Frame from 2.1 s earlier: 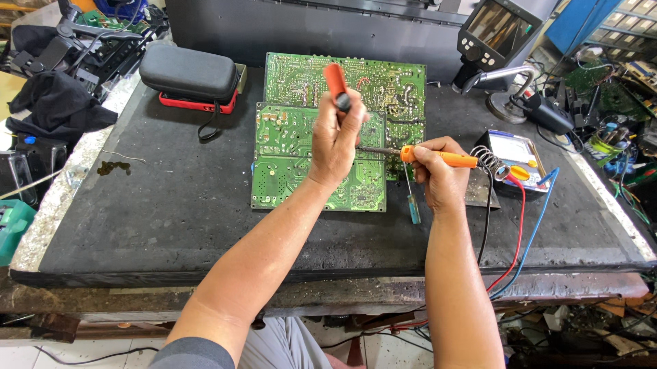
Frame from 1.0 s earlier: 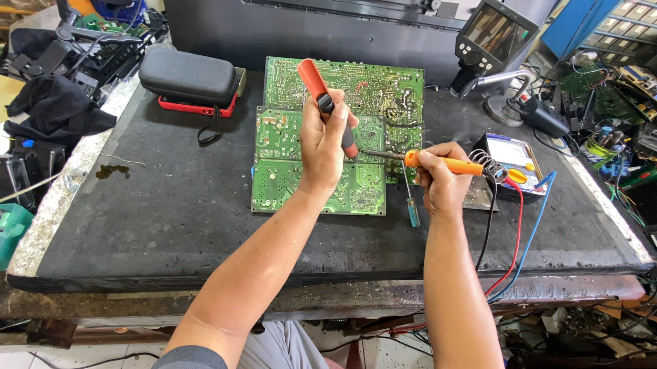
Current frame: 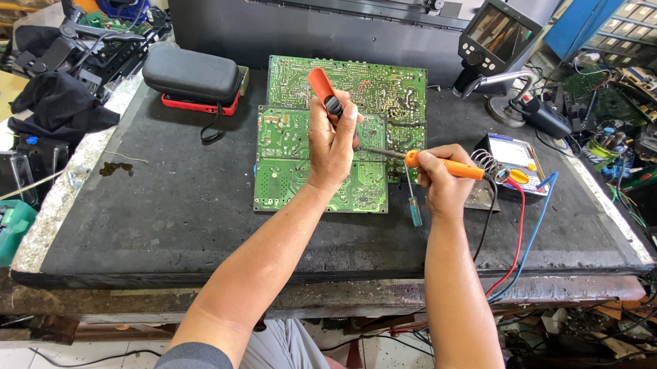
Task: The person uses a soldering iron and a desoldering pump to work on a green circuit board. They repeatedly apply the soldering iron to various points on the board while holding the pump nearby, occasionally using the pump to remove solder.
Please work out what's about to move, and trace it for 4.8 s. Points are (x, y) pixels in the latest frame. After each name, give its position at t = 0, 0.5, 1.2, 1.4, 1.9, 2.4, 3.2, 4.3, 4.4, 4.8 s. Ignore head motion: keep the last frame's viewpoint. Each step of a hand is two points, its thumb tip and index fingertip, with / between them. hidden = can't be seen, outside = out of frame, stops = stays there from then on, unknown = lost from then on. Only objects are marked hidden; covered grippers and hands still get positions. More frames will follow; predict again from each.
orange soldering iron: (426, 161) (427, 161) (427, 158) (429, 159) (427, 160) (425, 160) (427, 161) (412, 185) stops
right hand: (422, 151)/(425, 153) (424, 151)/(427, 152) (425, 156)/(428, 150) (426, 154)/(429, 152) (423, 153)/(427, 150) (421, 157)/(427, 151) (424, 153)/(428, 152) (395, 188)/(401, 175) stops

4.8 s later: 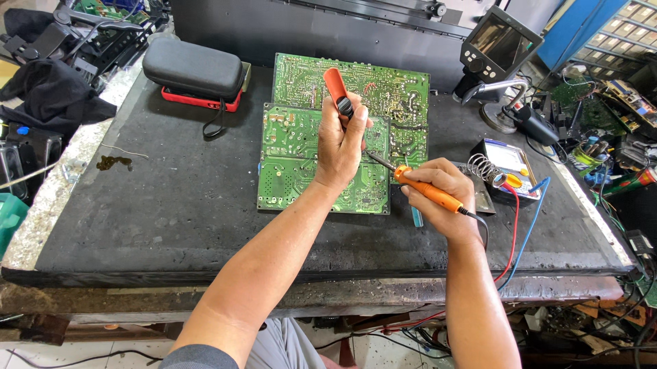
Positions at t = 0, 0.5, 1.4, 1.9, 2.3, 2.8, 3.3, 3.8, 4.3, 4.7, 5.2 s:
orange soldering iron: (415, 183) (414, 182) (413, 181) (419, 181) (416, 184) (424, 173) (422, 174) (418, 179) stops
right hand: (402, 187)/(406, 176) (400, 187)/(404, 176) (395, 182)/(407, 171) (427, 170)/(421, 176) (414, 176)/(419, 173) (424, 165)/(424, 166) (419, 164)/(422, 165) (421, 170)/(419, 174) (419, 178)/(419, 174) stops

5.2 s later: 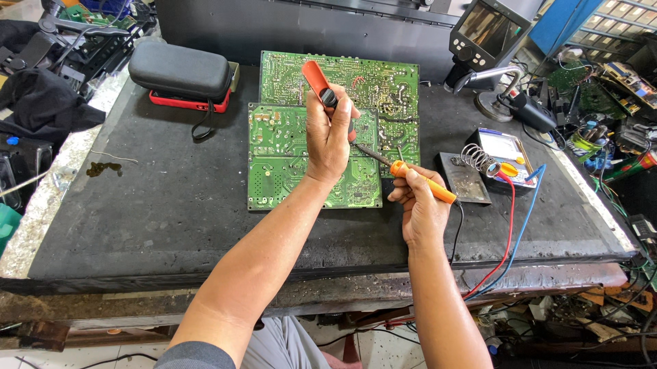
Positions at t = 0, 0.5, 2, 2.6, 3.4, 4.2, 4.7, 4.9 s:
red and black desoldering pump: (328, 100) (328, 101) (331, 126) (324, 99) (325, 98) (333, 101) stops
left hand: (344, 103)/(344, 97) (343, 102)/(343, 96) (328, 102)/(345, 119) (338, 98)/(326, 79) (340, 97)/(339, 85) (350, 102)/(351, 98) stops

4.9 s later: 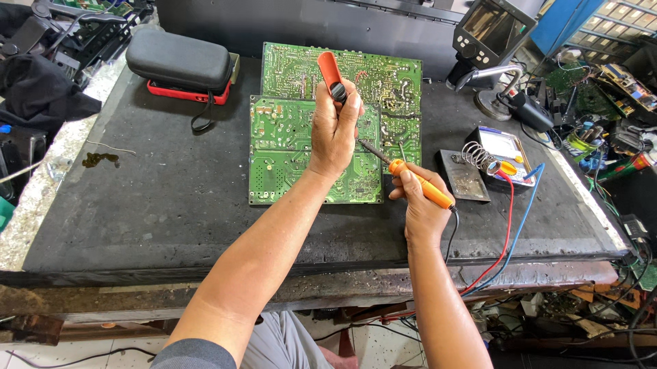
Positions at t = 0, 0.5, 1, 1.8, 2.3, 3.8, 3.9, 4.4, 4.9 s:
red and black desoldering pump: (338, 96) (337, 97) (339, 96) (338, 94) (342, 90) (330, 117) (332, 112) (339, 85) (341, 86)
left hand: (354, 97)/(355, 94) (353, 96)/(354, 93) (355, 98)/(357, 95) (355, 96)/(352, 84) (357, 92)/(349, 68) (329, 90)/(343, 103) (327, 82)/(345, 95) (353, 86)/(354, 78) (357, 87)/(357, 78)

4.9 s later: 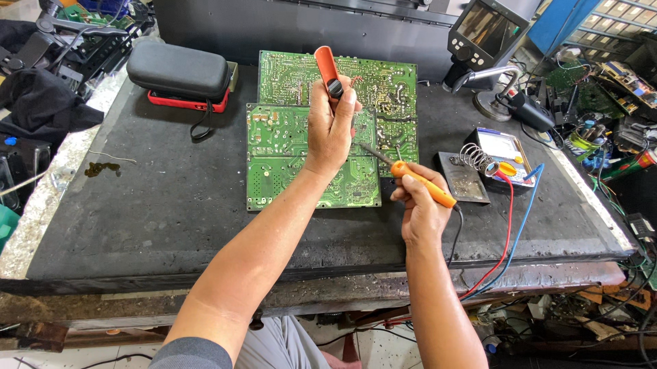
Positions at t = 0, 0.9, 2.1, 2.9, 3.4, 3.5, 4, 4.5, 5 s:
red and black desoldering pump: (335, 92) (335, 98) (337, 98) (327, 121) (324, 103) (323, 98) (327, 99) (334, 99) (368, 110)
left hand: (350, 93)/(350, 84) (350, 100)/(352, 95) (351, 98)/(353, 93) (298, 74)/(345, 121) (330, 87)/(332, 83) (333, 88)/(333, 83) (343, 97)/(340, 89) (351, 97)/(348, 90) (380, 116)/(383, 113)
right hand: (406, 176)/(412, 165) (403, 180)/(409, 166) (401, 178)/(407, 165) (408, 173)/(413, 170) (398, 178)/(408, 166) (397, 181)/(408, 168) (395, 185)/(408, 169) (396, 184)/(408, 168) (409, 180)/(419, 169)

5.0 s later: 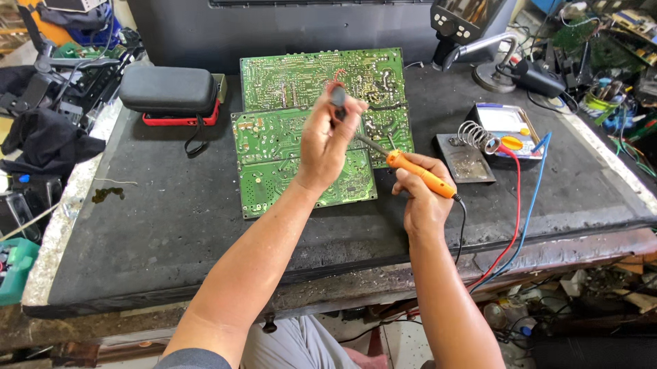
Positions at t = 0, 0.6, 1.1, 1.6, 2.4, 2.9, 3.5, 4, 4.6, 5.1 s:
red and black desoldering pump: (340, 106) (309, 126) (301, 106) (299, 102) (302, 104) (304, 103) (303, 104) (302, 105) stops
orange soldering iron: (407, 166) (408, 166) (404, 166) (402, 167) (398, 171) (398, 172) (395, 170) (392, 172) (403, 168) (403, 171)
left hand: (353, 110)/(356, 106) (288, 88)/(324, 111) (310, 97)/(304, 87) (311, 99)/(308, 91) (318, 104)/(315, 93) (319, 103)/(316, 93) (319, 105)/(315, 94) (318, 105)/(315, 94) (316, 105)/(314, 94) (313, 103)/(311, 93)
right hand: (399, 170)/(409, 158) (406, 163)/(410, 154) (402, 164)/(407, 155) (398, 164)/(404, 155) (389, 176)/(398, 161) (387, 177)/(399, 161) (386, 180)/(395, 163) (385, 182)/(390, 166) (401, 168)/(406, 162) (405, 169)/(407, 164)

